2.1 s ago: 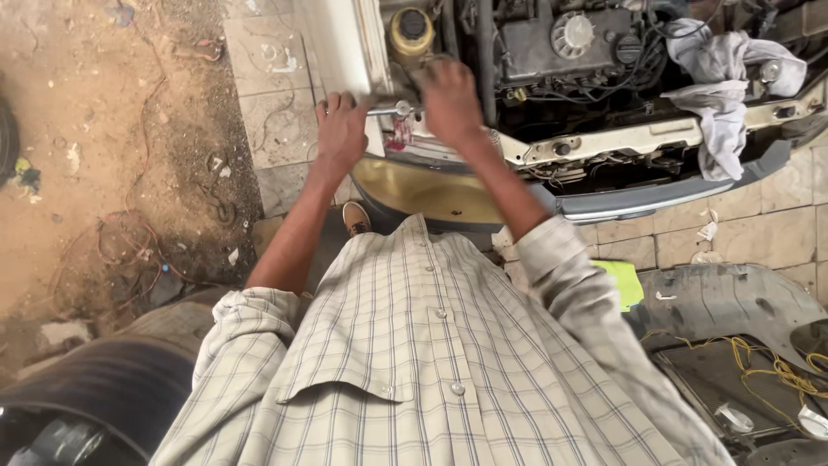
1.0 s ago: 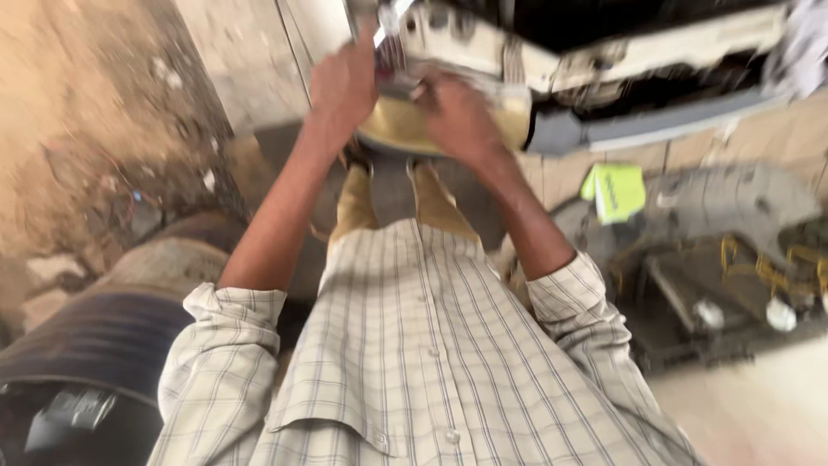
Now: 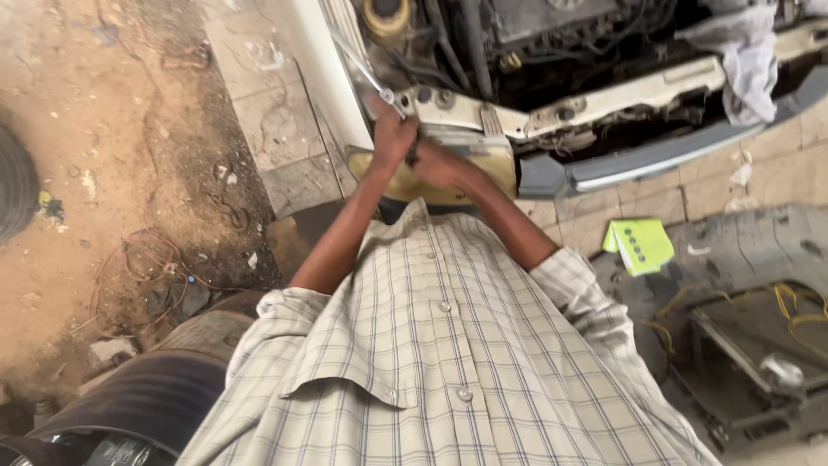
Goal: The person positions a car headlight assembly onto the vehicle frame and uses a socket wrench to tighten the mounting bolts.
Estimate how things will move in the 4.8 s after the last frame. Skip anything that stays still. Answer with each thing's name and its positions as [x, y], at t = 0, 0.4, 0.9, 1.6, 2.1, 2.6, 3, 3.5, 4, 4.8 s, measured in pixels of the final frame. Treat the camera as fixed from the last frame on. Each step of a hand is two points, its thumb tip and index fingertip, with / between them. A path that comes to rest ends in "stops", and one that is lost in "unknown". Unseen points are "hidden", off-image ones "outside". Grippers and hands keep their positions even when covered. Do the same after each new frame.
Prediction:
left hand: [415, 111]/[388, 80] [375, 127]/[374, 100] [409, 125]/[389, 107] [380, 114]/[386, 80] [409, 119]/[385, 89] [353, 93]/[345, 68] [414, 128]/[390, 108] [361, 106]/[348, 74] [409, 132]/[385, 91] [414, 129]/[392, 116]
right hand: [407, 165]/[406, 145] [424, 83]/[407, 50] [416, 156]/[428, 125] [424, 90]/[429, 55] [395, 175]/[392, 168] [441, 95]/[433, 73] [396, 170]/[397, 165] [432, 96]/[429, 68] [391, 176]/[385, 173] [422, 138]/[426, 128]

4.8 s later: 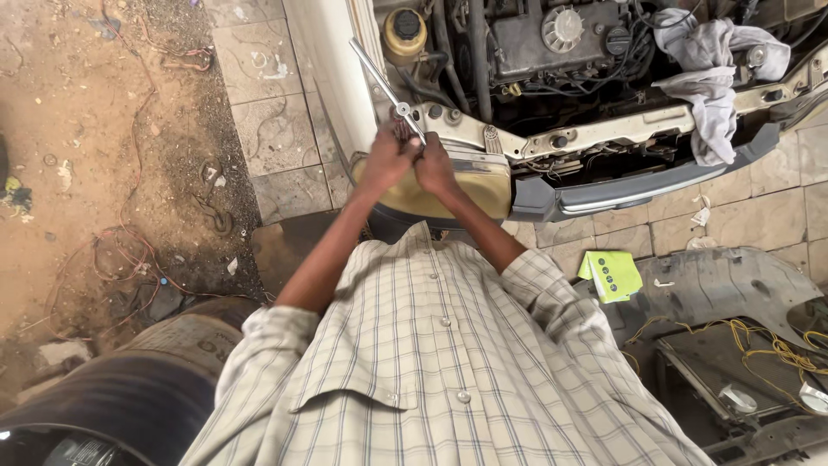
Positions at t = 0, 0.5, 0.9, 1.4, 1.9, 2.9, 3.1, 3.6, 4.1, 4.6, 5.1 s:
left hand: [414, 140]/[392, 126] [398, 144]/[392, 114] [377, 105]/[357, 92] [417, 132]/[387, 117] [397, 132]/[401, 102] [408, 145]/[394, 125] [404, 144]/[390, 122] [335, 106]/[347, 67] [391, 159]/[383, 130] [355, 102]/[343, 67] [403, 144]/[390, 81]
right hand: [420, 150]/[424, 141] [400, 169]/[396, 167] [432, 104]/[434, 75] [421, 160]/[425, 153] [382, 191]/[376, 182] [391, 182]/[381, 188] [388, 183]/[381, 184] [444, 155]/[452, 142] [391, 195]/[385, 192] [437, 139]/[441, 127] [382, 180]/[375, 181]

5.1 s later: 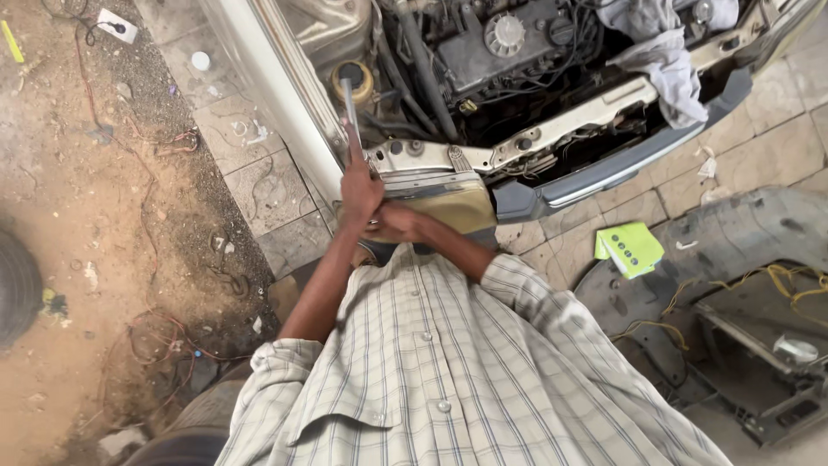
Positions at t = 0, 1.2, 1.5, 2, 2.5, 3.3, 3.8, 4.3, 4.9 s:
chrome T-handle socket wrench: [358, 145] [362, 142] [366, 148] [375, 146] [377, 152] [376, 154] [380, 163] [383, 166] [378, 171]
left hand: [371, 178]/[342, 125] [364, 179]/[357, 162] [333, 178]/[344, 155] [374, 171]/[366, 161] [389, 184]/[366, 154] [376, 194]/[363, 160] [372, 190]/[357, 175] [336, 154]/[318, 139] [283, 129]/[270, 112]
right hand: [361, 214]/[355, 217] [373, 221]/[361, 214] [406, 139]/[392, 113] [409, 180]/[400, 173] [402, 197]/[407, 171] [375, 126]/[375, 96] [394, 150]/[412, 123] [401, 155]/[436, 146] [402, 170]/[433, 184]

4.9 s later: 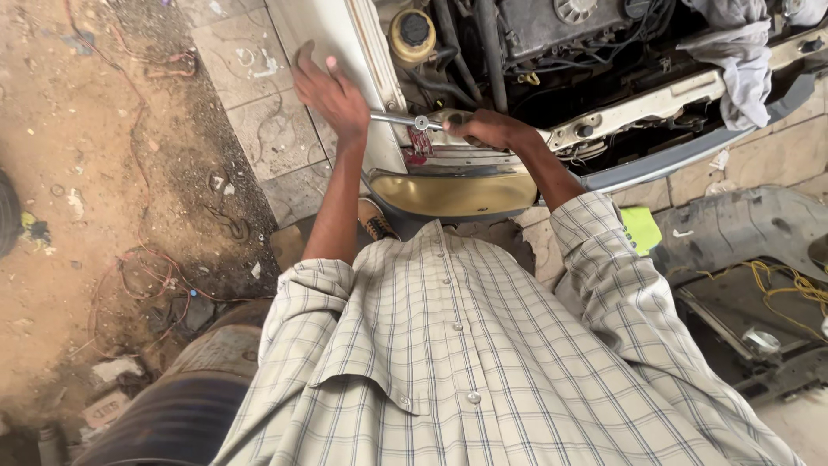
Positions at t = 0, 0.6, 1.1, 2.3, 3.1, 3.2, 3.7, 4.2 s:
chrome T-handle socket wrench: [420, 123] [405, 126] [402, 130] [387, 141] [385, 116] [385, 113] [384, 98] [356, 105]
left hand: [327, 61]/[310, 40] [322, 46]/[312, 24] [344, 39]/[338, 10] [390, 35]/[397, 12] [485, 32]/[474, 30] [488, 40]/[475, 38] [431, 49]/[417, 58] [320, 18]/[343, 41]
right hand: [443, 125]/[472, 144] [428, 156]/[456, 163] [420, 172]/[441, 182] [392, 176]/[392, 190] [340, 143]/[332, 160] [330, 140]/[323, 155] [342, 134]/[346, 148] [364, 164]/[367, 165]

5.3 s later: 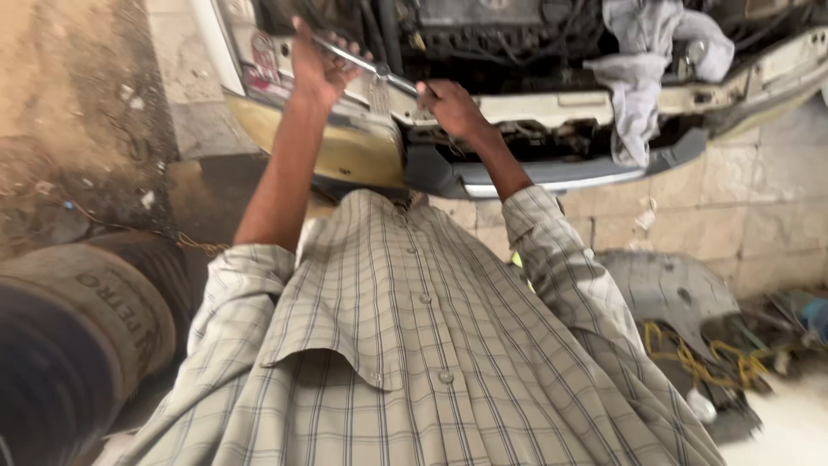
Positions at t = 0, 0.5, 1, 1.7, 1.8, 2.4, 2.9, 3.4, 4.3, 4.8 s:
chrome T-handle socket wrench: [380, 73] [384, 79] [393, 84] [377, 91] [376, 91] [376, 81] stops
left hand: [296, 24]/[328, 42] [304, 59]/[326, 65] [400, 58]/[384, 43] [362, 83]/[372, 49] [371, 90]/[373, 60] [363, 76]/[368, 45] [346, 108]/[322, 64] [350, 122]/[327, 88] [316, 117]/[280, 88] [330, 117]/[306, 87]
right hand: [419, 85]/[425, 108] [422, 80]/[433, 98] [395, 121]/[388, 133] [383, 134]/[388, 115] [370, 147]/[373, 133] [383, 109]/[393, 78] [381, 84]/[380, 59] [391, 82]/[376, 63] [399, 85]/[386, 58] [410, 77]/[400, 43]

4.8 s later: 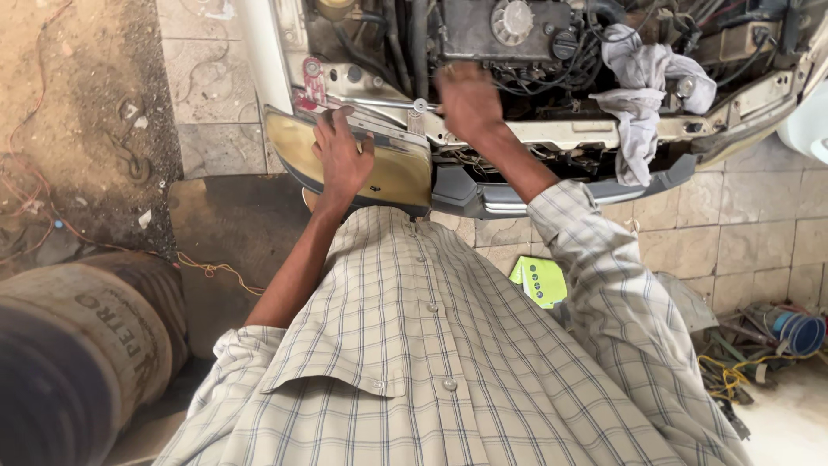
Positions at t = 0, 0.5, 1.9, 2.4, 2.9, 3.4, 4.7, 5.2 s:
chrome T-handle socket wrench: [419, 106] [402, 123] [410, 100] [409, 99] [420, 99] [429, 102] [439, 96] [441, 108]
left hand: [368, 139]/[347, 109] [418, 127]/[398, 107] [424, 96]/[418, 91] [425, 91]/[414, 89] [432, 104]/[427, 94] [431, 113]/[421, 75] [427, 118]/[436, 81] [426, 111]/[444, 97]
right hand: [447, 104]/[441, 71] [430, 133]/[420, 92] [410, 149]/[412, 146] [399, 147]/[399, 141] [440, 119]/[444, 106] [421, 152]/[420, 150] [448, 122]/[456, 94] [445, 108]/[451, 93]

